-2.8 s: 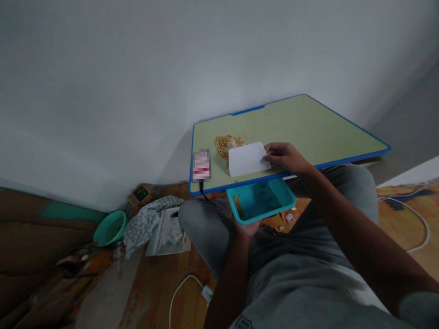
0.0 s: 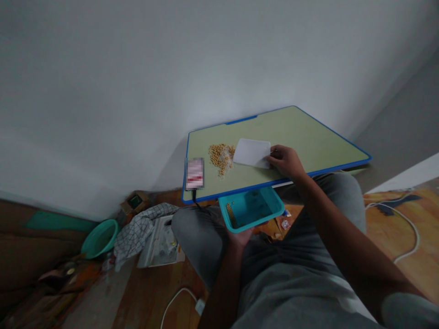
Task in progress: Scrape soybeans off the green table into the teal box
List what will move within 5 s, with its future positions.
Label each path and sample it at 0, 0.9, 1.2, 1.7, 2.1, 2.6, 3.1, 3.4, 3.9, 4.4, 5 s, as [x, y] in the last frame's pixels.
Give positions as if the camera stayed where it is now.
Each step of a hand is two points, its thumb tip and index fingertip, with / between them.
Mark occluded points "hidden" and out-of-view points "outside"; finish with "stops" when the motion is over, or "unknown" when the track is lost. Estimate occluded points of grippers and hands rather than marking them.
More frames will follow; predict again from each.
white plastic scraper: [252, 154] [245, 163] [250, 156] [252, 149] [255, 150] [253, 163] [253, 170] [254, 160] [252, 151] [240, 143] [241, 147]
teal rectangular plastic box: [251, 207] [250, 208] [250, 208] [250, 208] [250, 209] [251, 207] [264, 202] [260, 204] [239, 212] [240, 208] [242, 209]
left hand: [227, 207]/[248, 197] [228, 209]/[246, 201] [227, 208]/[247, 199] [227, 208]/[246, 197] [228, 207]/[246, 198] [230, 206]/[250, 197] [242, 201]/[262, 196] [237, 203]/[257, 197] [216, 212]/[235, 201] [220, 208]/[238, 197] [221, 208]/[239, 197]
right hand: [263, 159]/[267, 155] [260, 168]/[259, 164] [264, 161]/[263, 157] [264, 156]/[268, 153] [267, 156]/[270, 152] [267, 164]/[269, 160] [264, 173]/[270, 166] [267, 163]/[272, 159] [265, 156]/[271, 153] [250, 151]/[257, 151] [250, 155]/[255, 152]

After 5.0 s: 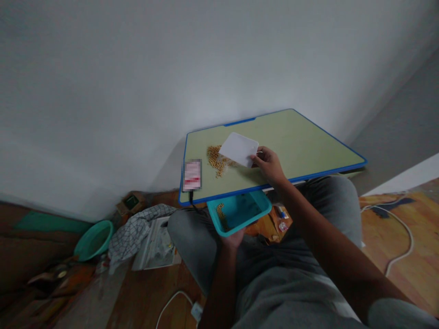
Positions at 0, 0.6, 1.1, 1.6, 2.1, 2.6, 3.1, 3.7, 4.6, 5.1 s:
white plastic scraper: [239, 149] [242, 150] [242, 150] [244, 149] [247, 147] [238, 157] [241, 153] [240, 152] [236, 160] [236, 159]
left hand: [218, 210]/[237, 199] [220, 211]/[239, 200] [219, 214]/[239, 203] [226, 218]/[242, 206] [226, 214]/[245, 204] [226, 215]/[242, 207] [225, 214]/[243, 204] [227, 213]/[244, 204] stops
right hand: [248, 157]/[253, 154] [251, 157]/[256, 153] [252, 156]/[256, 154] [255, 156]/[259, 154] [258, 154]/[263, 152] [251, 160]/[252, 158] [253, 158]/[254, 155] [252, 159]/[253, 153] [249, 163]/[247, 159] [249, 163]/[248, 159]

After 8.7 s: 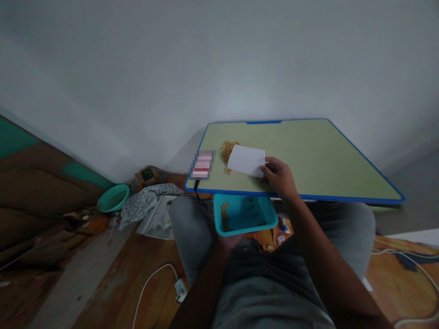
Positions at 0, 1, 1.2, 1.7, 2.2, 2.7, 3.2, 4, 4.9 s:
white plastic scraper: [247, 161] [247, 162] [246, 162] [246, 163] [246, 164] [246, 165] [245, 166] [243, 172] [249, 161]
right hand: [259, 167]/[259, 162] [259, 167]/[258, 162] [259, 167]/[259, 163] [260, 168]/[259, 163] [260, 168]/[259, 165] [260, 169]/[259, 166] [260, 170]/[259, 167] [258, 174]/[257, 171] [262, 166]/[262, 162]

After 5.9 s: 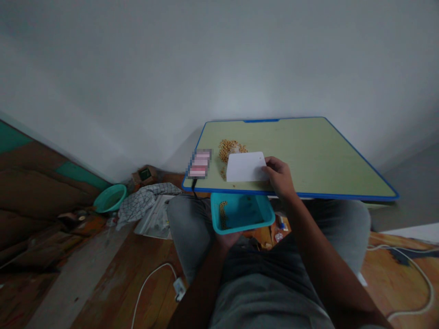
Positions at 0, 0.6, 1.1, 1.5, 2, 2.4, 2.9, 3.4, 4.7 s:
white plastic scraper: [246, 167] [254, 168] [252, 170] [251, 170] [249, 172] [242, 172] [247, 162] [249, 159] [246, 162]
right hand: [262, 169]/[260, 167] [271, 168]/[267, 166] [269, 169]/[265, 169] [268, 169]/[263, 167] [266, 170]/[261, 169] [257, 173]/[254, 171] [260, 167]/[260, 165] [262, 164]/[262, 161] [259, 166]/[259, 163]

